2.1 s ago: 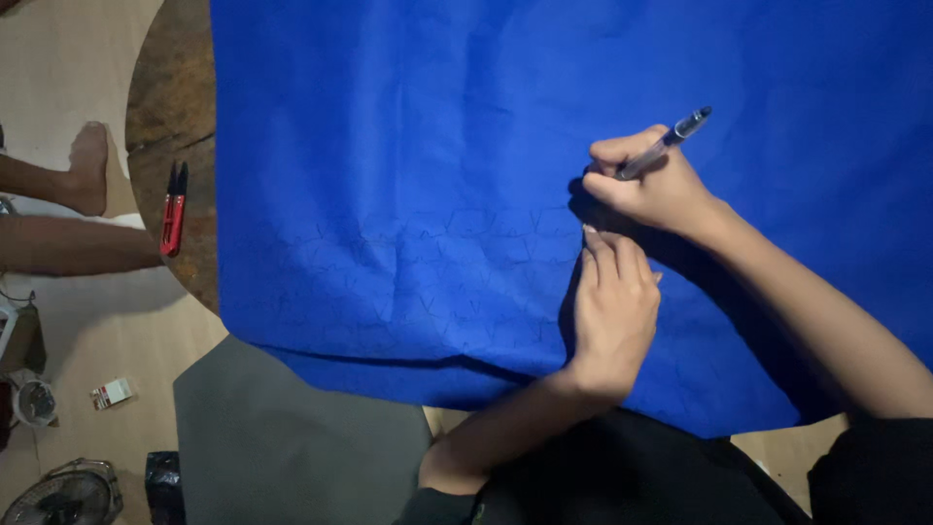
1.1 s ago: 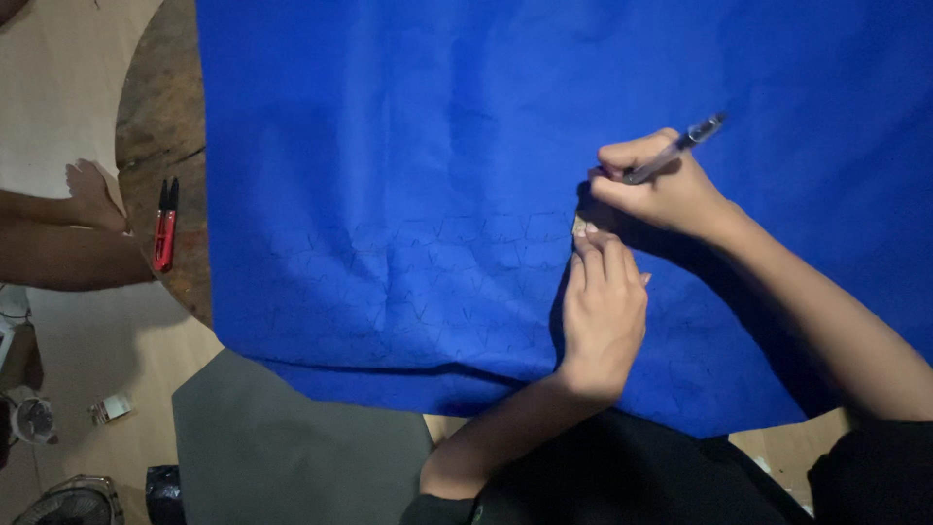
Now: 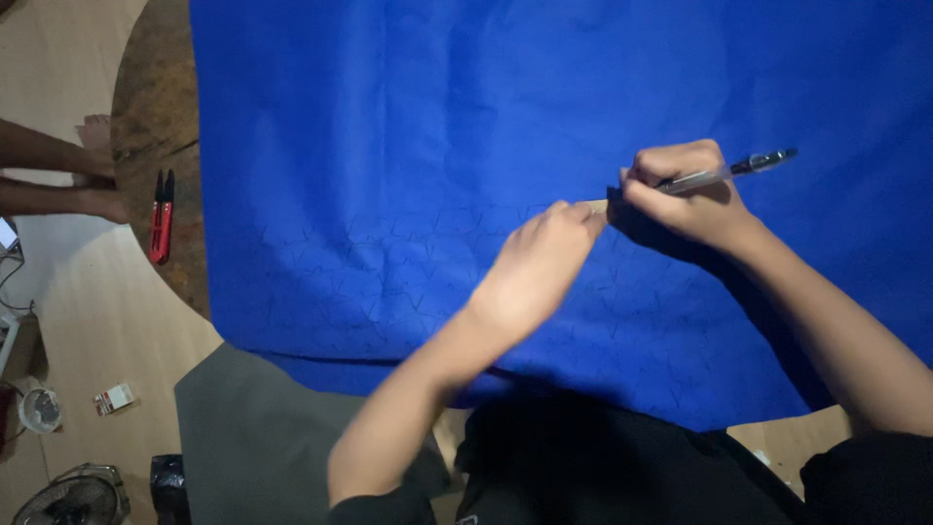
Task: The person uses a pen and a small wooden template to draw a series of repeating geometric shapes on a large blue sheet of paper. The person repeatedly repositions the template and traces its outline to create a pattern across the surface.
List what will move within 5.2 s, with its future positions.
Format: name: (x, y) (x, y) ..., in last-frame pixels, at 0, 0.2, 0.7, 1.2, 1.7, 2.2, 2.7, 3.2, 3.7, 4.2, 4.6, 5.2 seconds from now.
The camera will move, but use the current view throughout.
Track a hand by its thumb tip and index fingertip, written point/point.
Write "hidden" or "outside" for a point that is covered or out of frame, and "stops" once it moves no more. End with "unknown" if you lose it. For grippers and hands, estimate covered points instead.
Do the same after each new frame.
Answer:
clear and black pen: (707, 176) (710, 179) (711, 216) (704, 224) (731, 211) (700, 230) (704, 228) (708, 226) (714, 219) (684, 226) (683, 224) (763, 180)
small wooden template: (596, 210) (599, 212) (599, 212) (599, 214) (603, 214) (603, 217) (602, 218) (603, 216) (603, 214) (602, 215) (602, 211) (594, 188)
left hand: (577, 233)/(602, 226) (580, 223)/(593, 224) (591, 217)/(593, 194) (602, 222)/(609, 208) (603, 216)/(615, 202) (606, 214)/(616, 204) (603, 216)/(616, 206) (606, 213)/(617, 202) (607, 212)/(619, 200) (605, 216)/(614, 197) (604, 214)/(616, 193) (580, 160)/(595, 151)
right hand: (621, 181)/(662, 201) (625, 182)/(663, 202) (619, 200)/(654, 230) (616, 207)/(662, 236) (647, 193)/(687, 222) (618, 207)/(654, 237) (619, 202)/(667, 232) (621, 203)/(670, 232) (628, 197)/(674, 228) (602, 204)/(633, 232) (599, 206)/(645, 235) (700, 133)/(711, 169)

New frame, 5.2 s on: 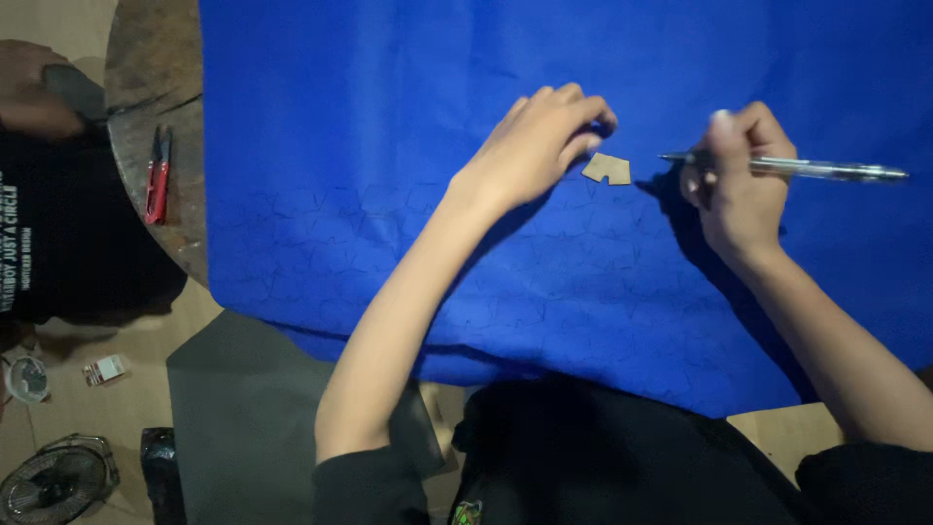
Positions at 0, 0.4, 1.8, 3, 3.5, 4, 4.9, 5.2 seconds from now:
clear and black pen: (783, 166) (710, 175) (675, 157) (675, 120) (693, 222) (732, 224) (687, 237) (704, 227)
small wooden template: (606, 169) (601, 163) (595, 134) hidden (654, 180) (650, 194) (628, 192) (636, 192)
large blue sheet: (573, 171) (573, 171) (573, 171) (585, 149) (556, 176) stops
left hand: (594, 139)/(610, 130) (575, 262)/(553, 160) (426, 329)/(318, 247) (435, 46)/outside (389, 46)/outside (611, 286)/(593, 155) (656, 283)/(634, 222) (643, 258)/(648, 204)
right hand: (721, 115)/(729, 154) (595, 179)/(631, 195) (604, 155)/(601, 139) (677, 82)/(655, 87) (674, 172)/(675, 183) (674, 180)/(700, 189) (638, 209)/(634, 202) (649, 206)/(648, 196)

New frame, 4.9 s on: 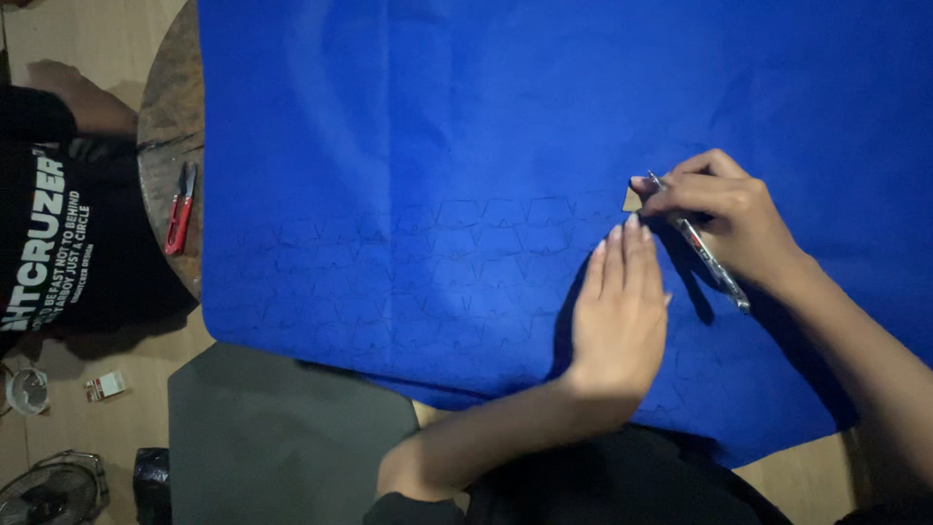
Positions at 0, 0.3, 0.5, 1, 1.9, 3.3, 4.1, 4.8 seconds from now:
clear and black pen: (698, 244) (715, 233) (719, 232) (712, 234) (855, 153) (732, 220) (754, 216) (754, 224)
left hand: (667, 292)/(645, 230) (654, 264)/(659, 211) (568, 257)/(592, 197) (600, 229)/(624, 190) (639, 197)/(662, 190) (642, 203)/(659, 187) stops
right hand: (649, 216)/(645, 209) (661, 212)/(659, 203) (656, 213)/(656, 204) (652, 213)/(649, 202) (805, 112)/(790, 94) (649, 198)/(681, 222) (669, 187)/(713, 221) (674, 180)/(711, 220)

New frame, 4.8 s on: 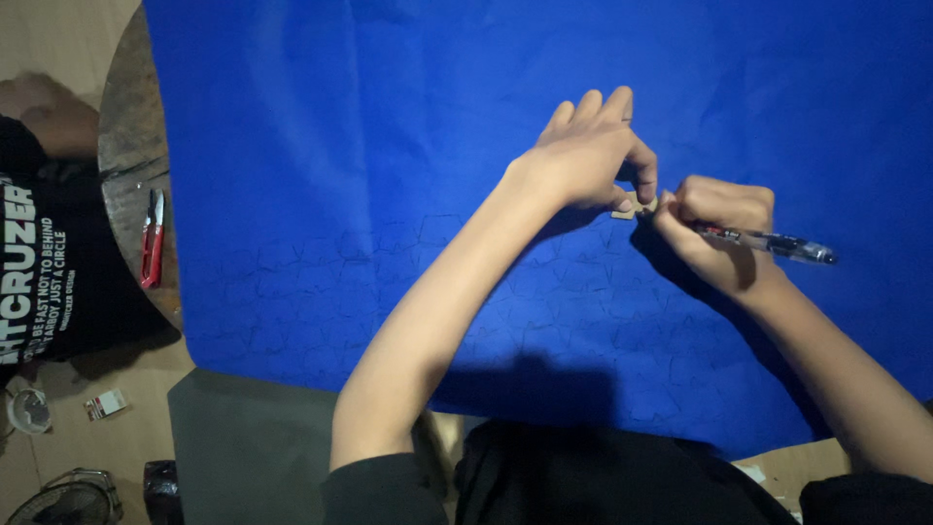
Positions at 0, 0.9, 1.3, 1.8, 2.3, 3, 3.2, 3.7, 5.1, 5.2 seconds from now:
clear and black pen: (744, 238) (751, 237) (750, 236) (753, 236) (762, 227) (785, 205) (774, 205) (785, 212) (717, 169) (711, 173)
left hand: (632, 213)/(647, 200) (636, 212)/(648, 201) (634, 213)/(652, 200) (630, 213)/(648, 200) (635, 205)/(652, 200) (649, 222)/(651, 241) (639, 229)/(659, 203) (638, 233)/(660, 206) (652, 268)/(652, 259) (651, 267)/(655, 273)
right hand: (659, 193)/(699, 235) (667, 196)/(715, 236) (669, 191)/(712, 235) (666, 197)/(719, 236) (679, 194)/(732, 230) (705, 169)/(741, 214) (694, 165)/(729, 211) (701, 181)/(742, 222) (636, 187)/(678, 204) (629, 189)/(673, 206)

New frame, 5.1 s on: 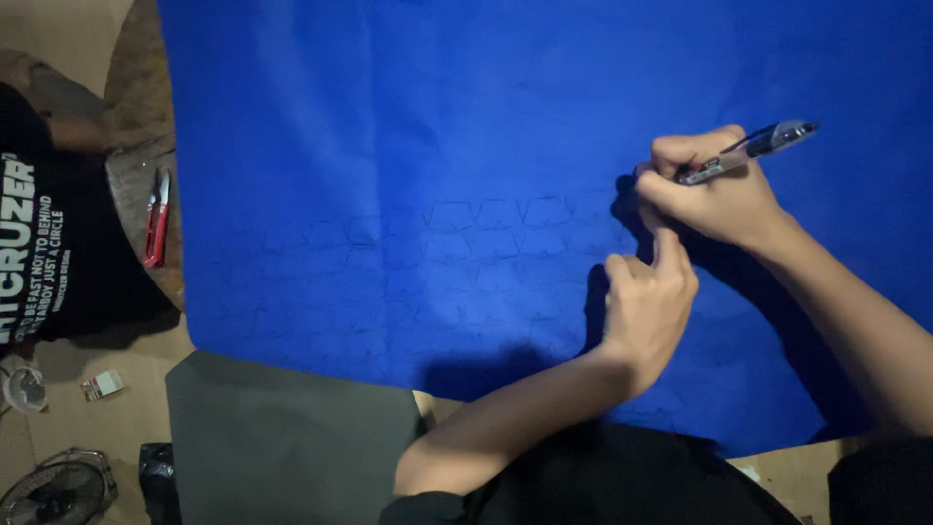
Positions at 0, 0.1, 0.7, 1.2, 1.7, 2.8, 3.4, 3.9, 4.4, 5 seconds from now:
clear and black pen: (732, 157) (725, 161) (730, 147) (743, 140) (755, 134) (829, 164) (862, 180) (856, 186) (826, 153) (790, 150)
small wooden template: (652, 209) (650, 211) (652, 203) (644, 200) (646, 201) (668, 201) (728, 201) (726, 197) (724, 208) (716, 208)
left hand: (659, 258)/(659, 249) (658, 258)/(661, 264) (658, 255)/(652, 229) (650, 260)/(658, 219) (663, 256)/(657, 211) (651, 259)/(675, 202) (741, 255)/(743, 211) (740, 255)/(732, 229) (729, 260)/(727, 249) (711, 263)/(738, 273)
right hand: (647, 174)/(690, 193) (640, 176)/(685, 195) (654, 162)/(683, 182) (655, 157)/(690, 176) (676, 150)/(715, 167) (748, 129)/(740, 154) (771, 126)/(792, 146) (739, 147)/(764, 156) (713, 175)/(770, 189) (705, 185)/(758, 196)

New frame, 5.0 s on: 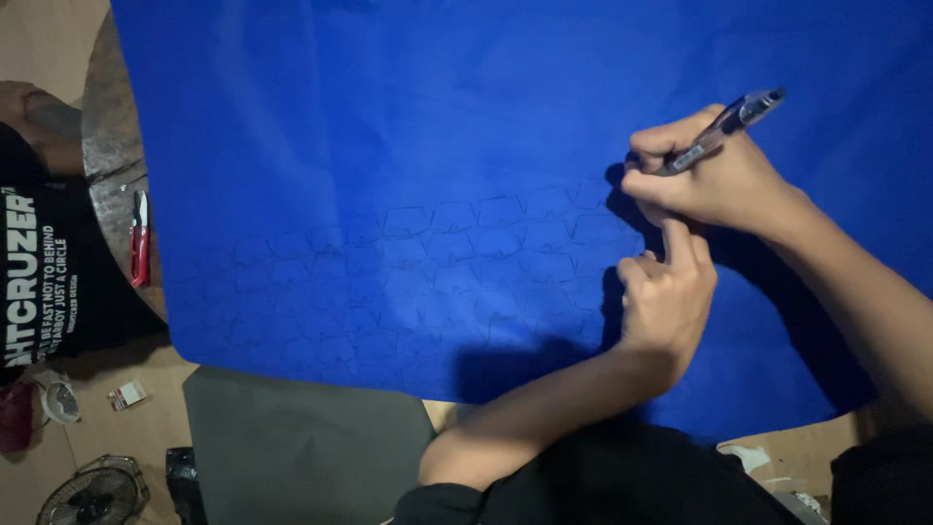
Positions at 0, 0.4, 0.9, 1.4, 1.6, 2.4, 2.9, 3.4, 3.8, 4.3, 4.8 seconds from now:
clear and black pen: (710, 140) (727, 129) (763, 120) (778, 121) (778, 131) (789, 128) (804, 124) (789, 170) (791, 174) (790, 174) (819, 138)
left hand: (650, 256)/(680, 265) (656, 246)/(666, 239) (664, 242)/(666, 215) (668, 239)/(672, 212) (650, 219)/(664, 197) (622, 211)/(660, 187) (614, 222)/(647, 193) (593, 219)/(663, 189) (589, 212)/(655, 173) (611, 222)/(660, 197) (625, 242)/(660, 207)
right hand: (635, 179)/(681, 187) (644, 159)/(683, 174) (675, 145)/(722, 158) (684, 150)/(729, 165) (683, 146)/(728, 163) (678, 140)/(730, 165) (684, 126)/(728, 157) (668, 204)/(672, 174) (677, 211)/(670, 187) (675, 205)/(671, 180) (698, 128)/(699, 153)

